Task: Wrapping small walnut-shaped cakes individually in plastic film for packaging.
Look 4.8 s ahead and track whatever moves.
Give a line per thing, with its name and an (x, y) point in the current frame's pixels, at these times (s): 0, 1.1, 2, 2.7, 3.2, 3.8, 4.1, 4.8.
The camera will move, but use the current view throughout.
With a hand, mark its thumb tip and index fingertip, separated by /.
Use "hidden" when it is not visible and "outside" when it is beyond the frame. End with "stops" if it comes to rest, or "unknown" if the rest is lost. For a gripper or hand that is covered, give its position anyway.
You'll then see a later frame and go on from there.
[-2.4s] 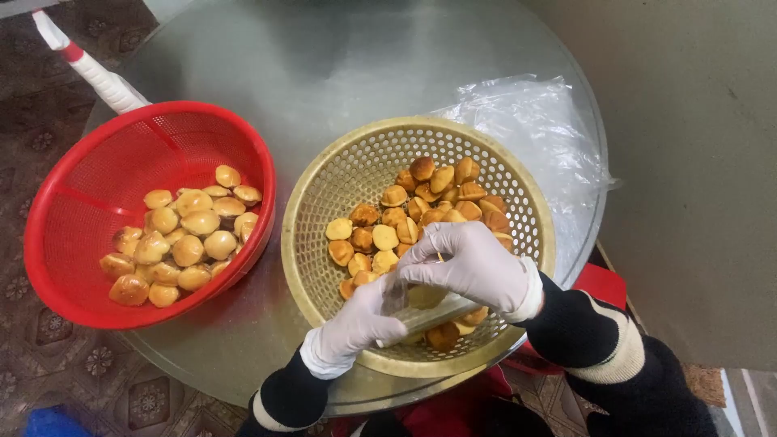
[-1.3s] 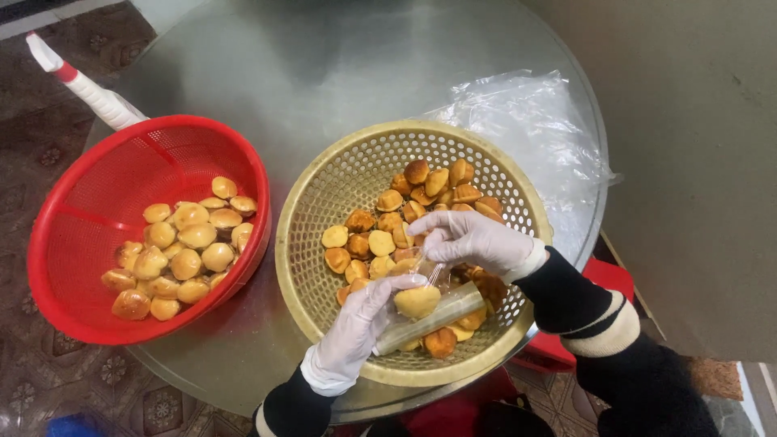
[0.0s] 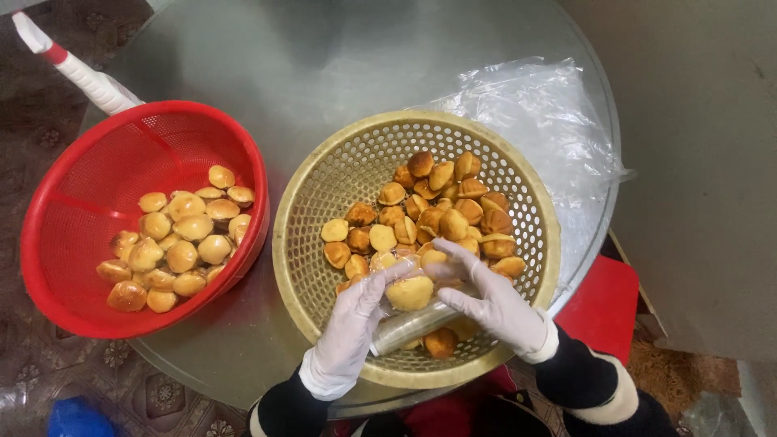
left hand: (379, 274)/(413, 265) (381, 276)/(416, 278) (392, 275)/(410, 257) (392, 278)/(412, 269) (297, 301)/(367, 269) (417, 299)/(412, 271) (415, 291)/(408, 270) (386, 290)/(398, 283)
right hand: (442, 295)/(435, 242) (448, 266)/(441, 259) (477, 269)/(461, 261) (407, 322)/(404, 283) (409, 319)/(410, 281) (411, 313)/(414, 260) (418, 302)/(404, 263) (417, 297)/(408, 274)

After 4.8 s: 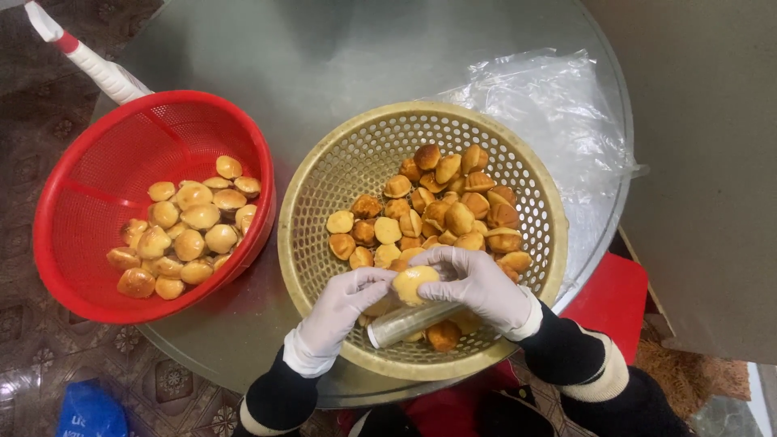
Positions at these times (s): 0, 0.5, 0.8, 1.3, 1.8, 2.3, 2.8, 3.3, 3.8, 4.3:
small golden cake in plastic film: (415, 284) (411, 284) (409, 277) (401, 273) (390, 270) hidden hidden hidden hidden (350, 312)
thin roll of plastic film: (415, 318) (415, 318) (415, 318) (420, 314) (423, 314) (422, 315) (429, 314) (433, 314) (425, 314) (422, 315)
left hand: (387, 284)/(399, 277) (390, 289)/(396, 260) (413, 296)/(403, 236) (432, 301)/(424, 248) (425, 288)/(411, 255) (455, 284)/(452, 252) (438, 277)/(432, 283) (435, 284)/(428, 292) (429, 284)/(438, 276) (356, 271)/(360, 253)
right hand: (417, 292)/(409, 268) (412, 292)/(407, 267) (408, 291)/(407, 259) (426, 313)/(417, 275) (435, 282)/(432, 275) (442, 279)/(441, 272) (443, 278)/(442, 276) (447, 278)/(452, 286) (439, 274)/(439, 281) (443, 278)/(444, 282)

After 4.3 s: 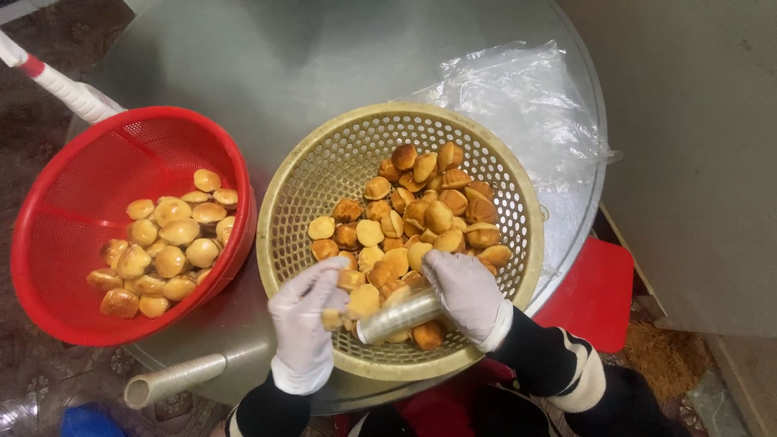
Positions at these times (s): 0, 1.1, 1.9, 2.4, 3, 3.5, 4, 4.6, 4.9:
small golden cake in plastic film: (331, 317) (278, 292) (373, 295) (374, 299) (372, 290) (379, 290) (378, 297) (389, 279) (388, 271)
left hand: (336, 275)/(338, 257) (253, 237)/(260, 222) (346, 245)/(368, 222) (344, 250)/(358, 228) (337, 252)/(344, 235) (355, 246)/(359, 228) (365, 261)/(368, 237) (393, 288)/(379, 262) (401, 301)/(361, 234)
right hand: (426, 276)/(427, 280) (476, 291)/(447, 234) (388, 260)/(390, 261) (387, 260)/(391, 243) (375, 317)/(377, 259) (388, 305)/(402, 249) (385, 307)/(379, 274) (396, 284)/(388, 255) (396, 278)/(393, 247)

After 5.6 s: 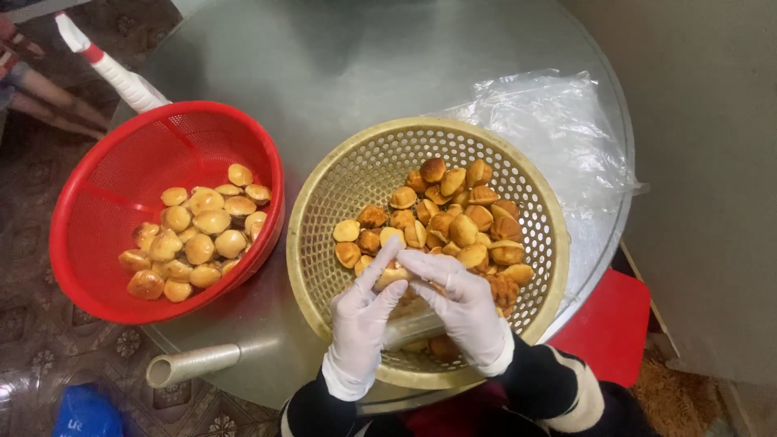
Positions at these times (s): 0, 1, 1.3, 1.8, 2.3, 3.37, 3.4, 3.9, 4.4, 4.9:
small golden cake in plastic film: (393, 277) (204, 254) (227, 265) stops
thick roll of plastic film: (194, 364) (194, 364) (194, 364) (190, 362) (352, 317) (428, 316) (429, 315) (440, 326) (440, 330) (438, 323)
left hand: (404, 285)/(388, 244) (208, 252)/(205, 237) (160, 276)/(154, 259) (146, 371)/(125, 361) (274, 341)/(277, 298) (421, 342)/(400, 309) (423, 342)/(399, 310) (435, 356)/(413, 330) (437, 357)/(415, 337) (436, 358)/(406, 334)
right hand: (411, 287)/(405, 260) (402, 282)/(394, 242) (396, 291)/(384, 252) (393, 312)/(377, 286) (405, 306)/(389, 281) (468, 320)/(471, 294) (467, 318)/(468, 301) (461, 326)/(468, 316) (466, 328)/(481, 312) (480, 325)/(493, 270)

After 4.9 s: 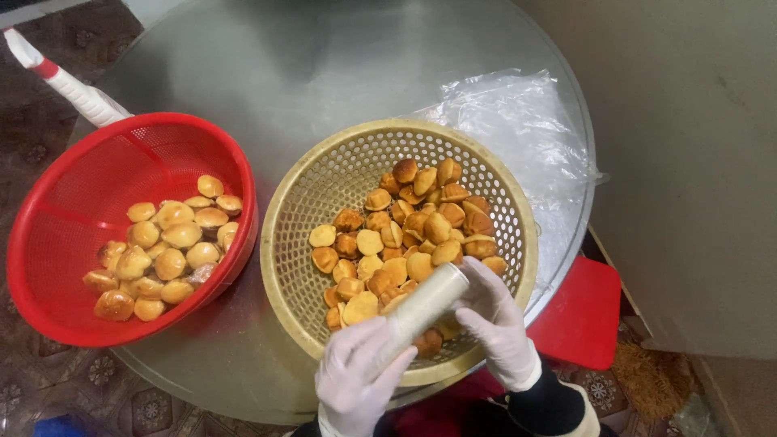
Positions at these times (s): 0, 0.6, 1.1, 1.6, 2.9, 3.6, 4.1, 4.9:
thick roll of plastic film: (416, 316) (429, 329) (422, 335) (426, 340) (429, 298) stops
left hand: (415, 350)/(384, 328) (417, 328)/(423, 310) (436, 309)/(434, 320) (420, 312)/(450, 341) (414, 320)/(391, 276) (384, 324)/(374, 257) (378, 306)/(369, 253) (359, 297)/(377, 260)
right hand: (457, 314)/(467, 261) (464, 290)/(445, 259) (457, 299)/(440, 267) (473, 306)/(452, 277) (476, 278)/(467, 261) (457, 323)/(447, 289) (464, 310)/(448, 288) (461, 318)/(452, 290)

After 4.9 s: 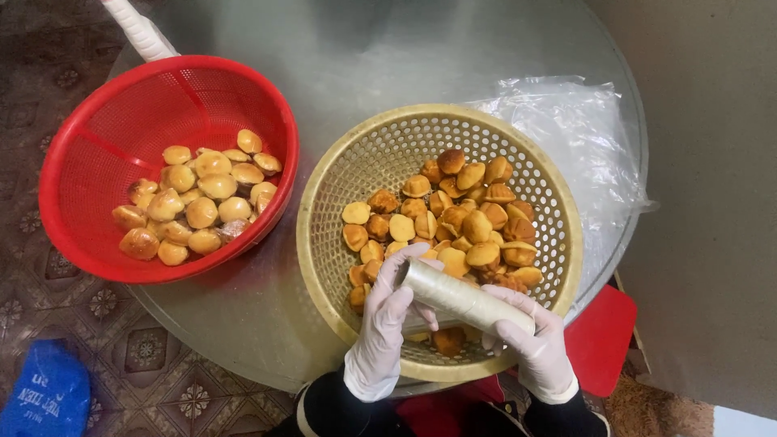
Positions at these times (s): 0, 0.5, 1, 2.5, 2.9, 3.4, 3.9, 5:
thick roll of plastic film: (466, 300) (471, 303) (491, 313) (508, 303) (461, 300) (458, 301) (457, 300) (445, 297)
left hand: (408, 284)/(425, 249) (419, 300)/(437, 255) (418, 345)/(457, 311) (431, 291)/(459, 277) (437, 290)/(419, 231) (431, 298)/(429, 229) (441, 297)/(425, 228) (445, 302)/(410, 238)
right hand: (496, 323)/(487, 292) (516, 307)/(485, 296) (532, 287)/(530, 270) (558, 290)/(565, 290) (480, 337)/(484, 287) (473, 336)/(487, 294) (477, 336)/(487, 292) (454, 331)/(469, 295)

